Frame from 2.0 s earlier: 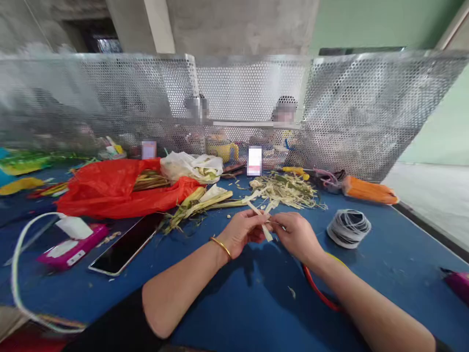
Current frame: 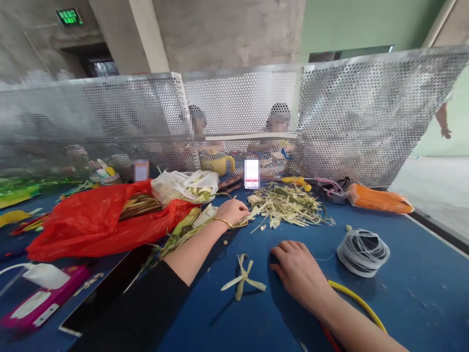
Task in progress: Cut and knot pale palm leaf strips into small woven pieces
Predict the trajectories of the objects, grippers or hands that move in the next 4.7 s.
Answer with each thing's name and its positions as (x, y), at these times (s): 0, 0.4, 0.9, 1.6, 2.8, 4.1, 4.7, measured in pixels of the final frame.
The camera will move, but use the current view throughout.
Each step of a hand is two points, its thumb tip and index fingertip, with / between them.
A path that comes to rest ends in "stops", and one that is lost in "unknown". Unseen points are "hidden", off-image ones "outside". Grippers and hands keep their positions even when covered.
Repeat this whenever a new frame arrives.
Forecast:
pale palm leaf strip: (251, 213) (263, 202) (284, 209) (278, 212) (274, 209) (258, 215) (260, 215)
left hand: (249, 214)/(249, 215) (252, 208)/(253, 213) (268, 218)/(268, 223) (270, 223)/(272, 223) (273, 228)/(269, 229) (270, 219)/(264, 223) (274, 223)/(268, 225)
right hand: (274, 263)/(273, 260) (274, 257)/(271, 257) (265, 215)/(269, 220) (273, 220)/(274, 221) (264, 226)/(269, 230) (269, 223)/(269, 231) (274, 224)/(273, 233)

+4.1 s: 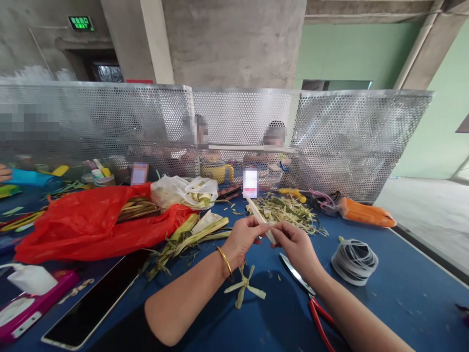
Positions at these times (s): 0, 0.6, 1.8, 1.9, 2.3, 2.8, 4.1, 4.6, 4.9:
pale palm leaf strip: (261, 221) (263, 221) (267, 229) (266, 230) (264, 228) (272, 218) (279, 250) (277, 258) (274, 260)
left hand: (273, 225)/(267, 229) (276, 229)/(270, 231) (264, 219)/(266, 224) (266, 218)/(267, 222) (260, 213)/(259, 218) (253, 212)/(254, 215) (284, 229)/(282, 228) (280, 227)/(279, 234) (280, 227)/(278, 234)
right hand: (272, 229)/(271, 237) (276, 230)/(274, 239) (271, 233)/(275, 245) (270, 233)/(273, 247) (266, 232)/(272, 243) (288, 215)/(285, 218) (280, 224)/(282, 228) (278, 224)/(280, 228) (277, 224)/(281, 232)

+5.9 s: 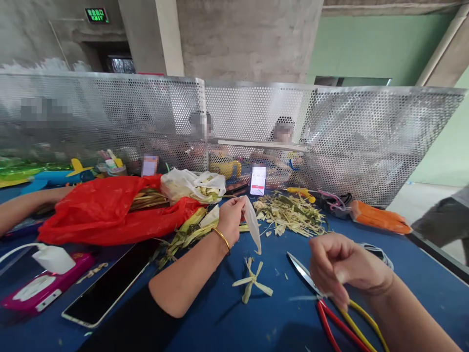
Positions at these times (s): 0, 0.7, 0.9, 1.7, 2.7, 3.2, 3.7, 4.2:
pale palm leaf strip: (252, 223) (271, 247) (276, 240) (279, 261) (273, 254) (274, 257) (256, 236) (246, 218)
left hand: (252, 193)/(247, 203) (295, 223)/(288, 235) (289, 215)/(290, 229) (294, 226)/(288, 229) (294, 227)/(289, 233) (290, 222)/(284, 227) (264, 203)/(263, 209) (238, 191)/(238, 197)
right hand: (331, 268)/(329, 269) (289, 225)/(289, 226) (293, 220)/(295, 227) (291, 224)/(293, 224) (289, 224)/(293, 232) (292, 226)/(293, 233) (285, 276)/(292, 278) (346, 274)/(343, 273)

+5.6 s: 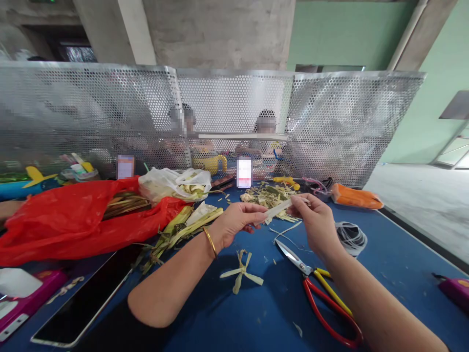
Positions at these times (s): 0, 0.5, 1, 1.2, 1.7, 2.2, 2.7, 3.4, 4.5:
pale palm leaf strip: (276, 210) (274, 204) (273, 203) (273, 204) (273, 204) (275, 205) (268, 211) (265, 217) (267, 215)
left hand: (269, 218)/(269, 213) (271, 218)/(266, 220) (275, 217)/(268, 219) (276, 218)/(269, 220) (277, 217)/(270, 222) (276, 216)/(268, 220) (276, 216)/(270, 222) (275, 216)/(270, 221) (274, 218)/(270, 218)
right hand: (290, 196)/(290, 200) (283, 200)/(282, 203) (271, 213)/(274, 221) (270, 214)/(272, 220) (270, 214)/(274, 221) (268, 216)/(270, 225) (263, 222)/(271, 230) (269, 219)/(271, 225) (275, 208)/(272, 216)

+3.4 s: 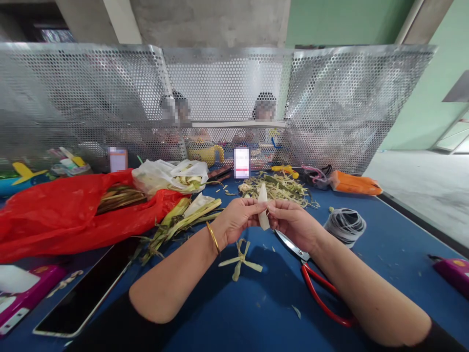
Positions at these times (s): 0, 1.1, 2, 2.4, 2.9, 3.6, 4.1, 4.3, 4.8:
pale palm leaf strip: (263, 206) (265, 204) (271, 199) (258, 230) (258, 196) (256, 197) (260, 207) (260, 207) (254, 206)
scissors with red and yellow handles: (308, 263) (308, 263) (308, 263) (308, 263) (309, 267) (308, 243) (293, 236) (297, 234) (295, 239)
left hand: (273, 204)/(269, 209) (272, 207)/(268, 207) (257, 202)/(249, 209) (274, 213)/(271, 212) (259, 199)/(255, 202) (259, 200)/(255, 202) (266, 212)/(259, 208) (264, 209)/(257, 204) (259, 198)/(253, 196)
right hand: (267, 208)/(269, 214) (273, 196)/(270, 205) (291, 186)/(294, 190) (272, 201)/(273, 205) (305, 253)/(302, 243) (302, 265)/(298, 238) (278, 244)/(281, 239) (286, 239)/(290, 231) (252, 191)/(258, 199)

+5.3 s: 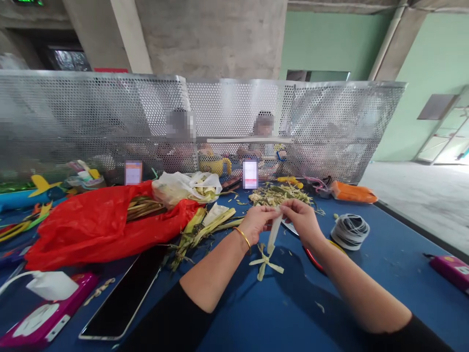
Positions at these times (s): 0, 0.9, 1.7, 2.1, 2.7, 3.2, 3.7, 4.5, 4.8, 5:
pale palm leaf strip: (274, 232) (284, 210) (285, 213) (280, 208) (276, 208) (276, 203) (269, 198) (270, 195) (267, 196) (269, 192)
left hand: (285, 212)/(278, 215) (289, 220)/(282, 223) (288, 214)/(290, 220) (279, 211)/(279, 215) (275, 209)/(276, 215) (271, 211)/(274, 214) (269, 204)/(271, 209) (277, 205)/(273, 208) stops
right hand: (279, 206)/(281, 209) (287, 193)/(290, 202) (289, 192)/(291, 197) (292, 193)/(292, 181) (278, 212)/(276, 211) (273, 217)/(272, 219) (277, 211)/(275, 214) (279, 212)/(273, 216) (279, 211)/(273, 214) (277, 207)/(275, 210)

